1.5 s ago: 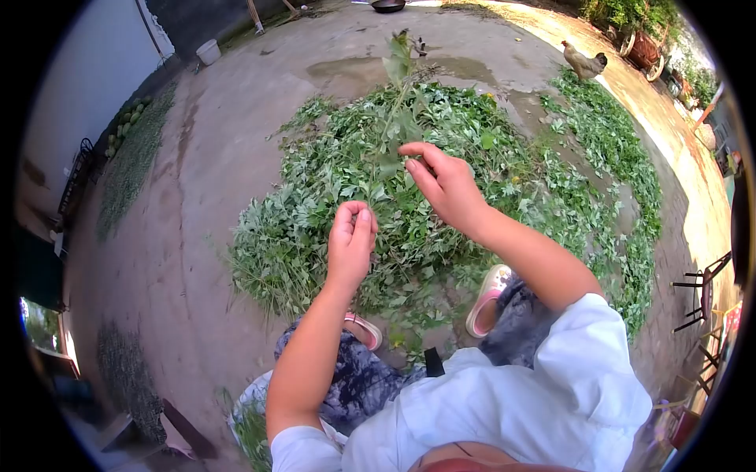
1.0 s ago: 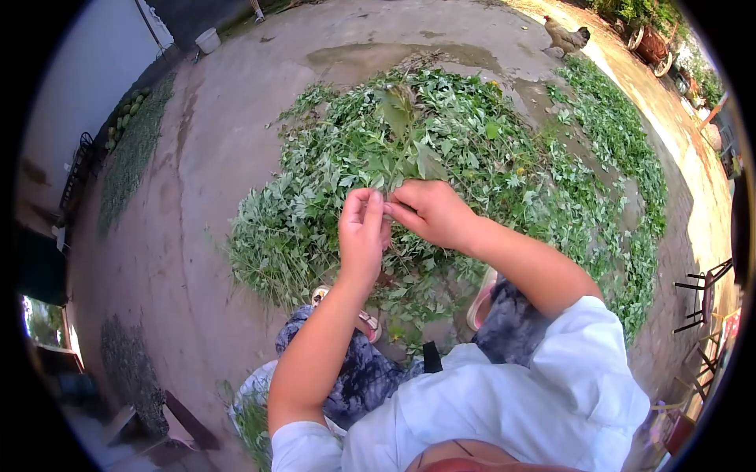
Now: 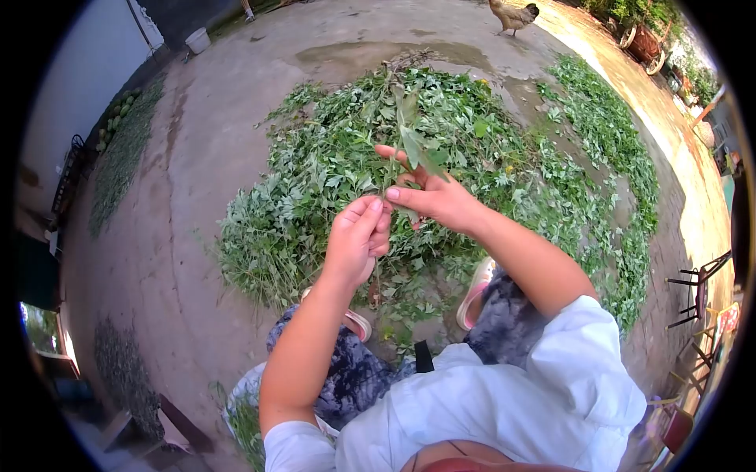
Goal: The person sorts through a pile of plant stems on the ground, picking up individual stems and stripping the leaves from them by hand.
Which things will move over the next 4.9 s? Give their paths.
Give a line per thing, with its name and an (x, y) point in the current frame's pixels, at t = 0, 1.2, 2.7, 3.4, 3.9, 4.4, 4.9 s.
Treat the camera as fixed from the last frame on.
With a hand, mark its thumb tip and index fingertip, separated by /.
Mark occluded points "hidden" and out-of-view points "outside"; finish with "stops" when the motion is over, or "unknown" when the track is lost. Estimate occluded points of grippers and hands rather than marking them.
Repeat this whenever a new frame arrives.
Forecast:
leafy stem with drooping leaves: (395, 153) (392, 157) (404, 184) (262, 171) (327, 195) (329, 201) (302, 205)
left hand: (373, 200)/(385, 207) (379, 199)/(382, 200) (376, 204)/(379, 210) (267, 202)/(274, 201) (326, 216)/(331, 214) (334, 221)/(337, 233) (310, 210)/(317, 226)
right hand: (391, 189)/(382, 155) (452, 144)/(448, 134) (432, 176)/(429, 169) (582, 187)/(585, 178) (452, 201)/(457, 204) (361, 234)/(358, 234) (424, 176)/(426, 172)

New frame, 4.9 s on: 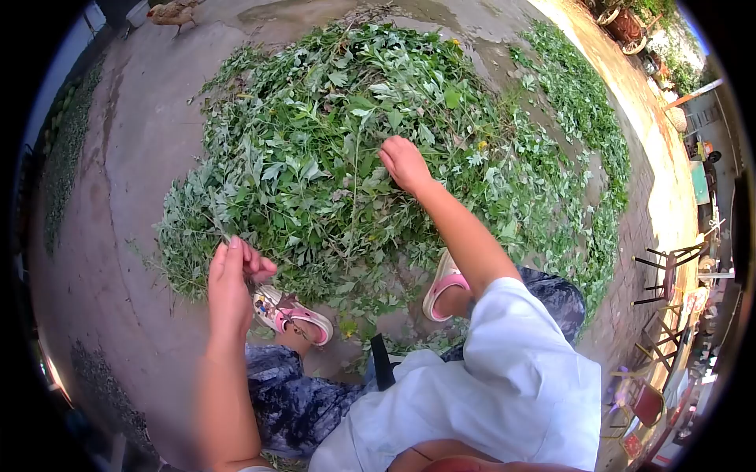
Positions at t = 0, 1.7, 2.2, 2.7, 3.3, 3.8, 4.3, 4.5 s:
thin green stem: hidden (457, 131) (390, 132) (293, 246) hidden hidden hidden hidden
stem with pale leaves: hidden hidden hidden hidden (355, 136) (302, 178) (198, 273) (204, 250)
left hand: (231, 236)/(245, 255) (156, 421)/(149, 415) (169, 363)/(161, 354) (267, 277)/(276, 274) outside (167, 360)/(167, 346) (187, 276)/(202, 245) (224, 286)/(243, 280)
right hand: (384, 154)/(387, 149) (465, 150)/(480, 147) (415, 147)/(412, 141) (312, 327)/(296, 319) (359, 155)/(363, 153) (301, 222)/(303, 224) (306, 341)/(304, 330) (299, 325)/(297, 317)

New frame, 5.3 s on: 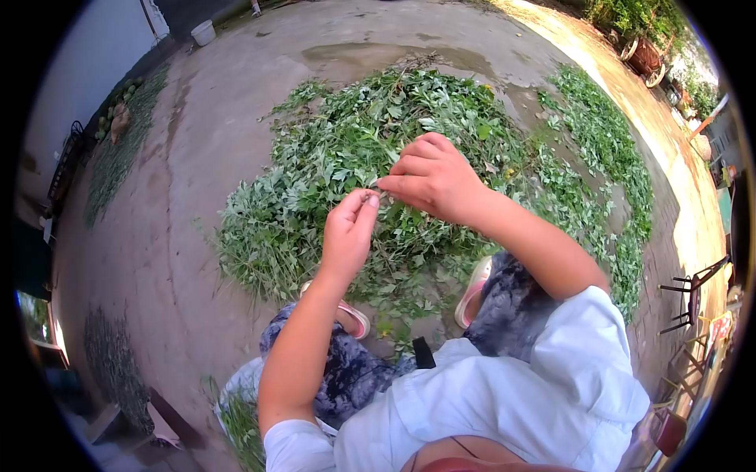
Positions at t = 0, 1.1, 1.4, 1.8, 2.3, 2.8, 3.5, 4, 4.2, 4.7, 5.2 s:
stem with pale leaves: (378, 189) (380, 208) (397, 201) (346, 208) (206, 333) hidden hidden hidden hidden hidden hidden
long green stalk: hidden hidden hidden hidden hidden (430, 205) (369, 216) (333, 243) (343, 238) (395, 220) (396, 206)
left hand: (373, 199)/(381, 199) (373, 204)/(378, 212) (393, 208)/(391, 211) (347, 209)/(349, 213) (199, 327)/(196, 328) (214, 352)/(206, 343) (343, 249)/(337, 247) (314, 266)/(315, 259) (312, 270)/(314, 260) (310, 266)/(306, 271) (307, 266)/(303, 273)
right hand: (401, 194)/(391, 187) (469, 155)/(461, 162) (407, 206)/(398, 201) (515, 181)/(517, 175) (471, 230)/(470, 228) (443, 214)/(439, 212) (424, 222)/(420, 215) (370, 254)/(359, 216) (368, 228)/(366, 220) (474, 191)/(480, 184) (560, 177)/(554, 171)

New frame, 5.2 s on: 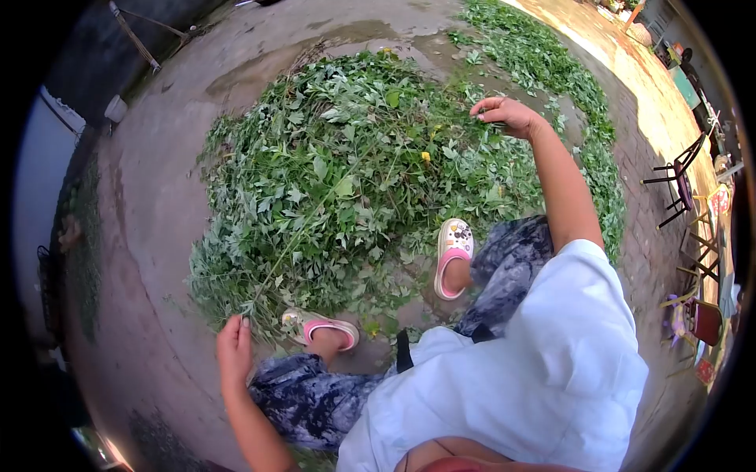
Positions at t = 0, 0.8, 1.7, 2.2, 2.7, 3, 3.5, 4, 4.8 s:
long green stalk: (307, 227) (268, 264) hidden hidden hidden hidden hidden hidden hidden
sprig with silvery leaves: hidden hidden hidden (282, 291) (207, 290) (228, 250) (277, 274) (293, 263) (255, 266)
left hand: (246, 322)/(246, 329) (206, 393)/(214, 397) outside (206, 362)/(215, 357) (239, 292)/(246, 278) (247, 283)/(255, 275) (274, 287)/(282, 288) (290, 281)/(300, 285) (253, 276)/(264, 278)
right hand: (480, 119)/(472, 115) (355, 163)/(362, 164) (322, 263)/(323, 259) (302, 288)/(302, 288) (268, 297)/(260, 276) (270, 257)/(266, 250) (295, 263)/(277, 265) (310, 258)/(305, 248) (409, 114)/(411, 118)

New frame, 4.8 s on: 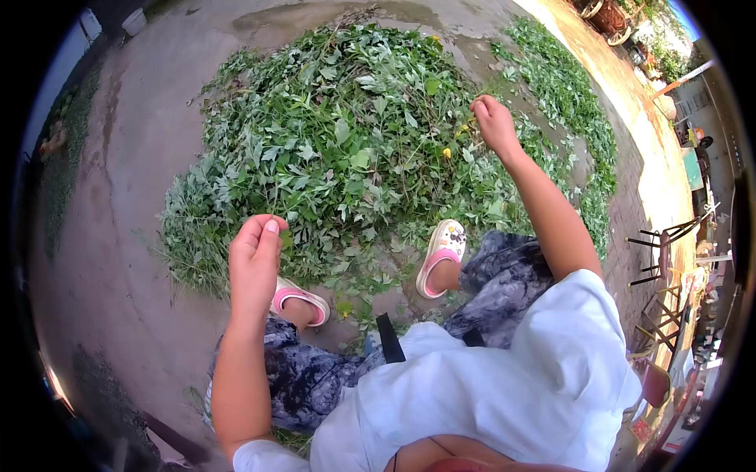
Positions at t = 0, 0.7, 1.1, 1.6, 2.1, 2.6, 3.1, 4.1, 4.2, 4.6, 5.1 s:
sprig with green leaves: hidden hidden (380, 149) (356, 154) (315, 204) (312, 195) (343, 202) hidden hidden hidden hidden
left hand: (274, 224)/(285, 229) (281, 215)/(286, 212) (308, 219)/(311, 221) (309, 217)/(319, 215) (305, 217)/(315, 214) (315, 225)/(313, 226) (316, 234)/(326, 244) (271, 457)/(270, 463) (286, 460)/(285, 466) (178, 293)/(172, 285) (319, 216)/(316, 207)
right hand: (470, 107)/(468, 112) (370, 165)/(370, 165) (383, 161)/(388, 163) (369, 165)/(367, 168) (339, 248)/(336, 248) (368, 200)/(357, 201) (363, 160)/(361, 164) (276, 204)/(277, 203) (371, 173)/(372, 172) (431, 161)/(435, 160) (350, 169)/(345, 175)

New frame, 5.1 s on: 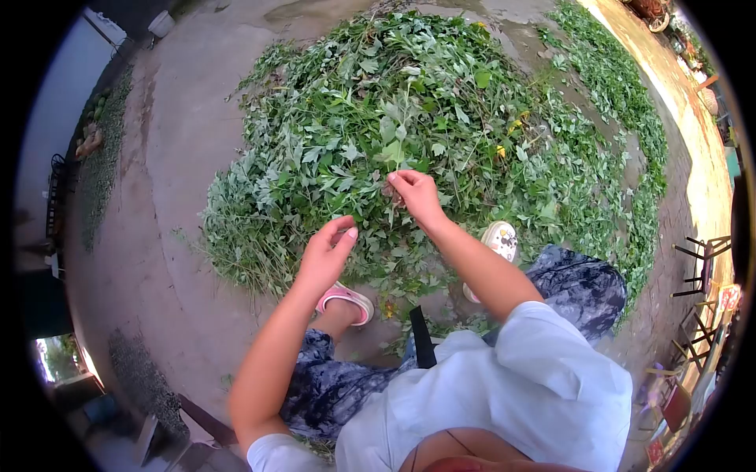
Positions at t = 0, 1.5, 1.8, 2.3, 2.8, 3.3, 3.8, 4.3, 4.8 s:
broad-leaved stems: (397, 142) (429, 161) (380, 181) (388, 190) (395, 161) hidden hidden hidden hidden
leafy branching stem: hidden hidden hidden hidden hidden hidden (449, 95) (386, 189) (387, 213)
left hand: (355, 232)/(353, 219) (344, 249)/(339, 254) (357, 243)/(354, 236) (352, 260)/(355, 272) (296, 287)/(303, 298) (287, 276)/(295, 280) (319, 251)/(327, 252) (329, 237)/(319, 223) (349, 265)/(340, 273)
right hand: (391, 175)/(387, 180) (415, 151)/(408, 153) (371, 209)/(360, 209) (380, 189)/(378, 193) (387, 175)/(381, 175) (381, 141)/(391, 140) (459, 119)/(455, 126) (396, 189)/(392, 185) (411, 205)/(398, 198)

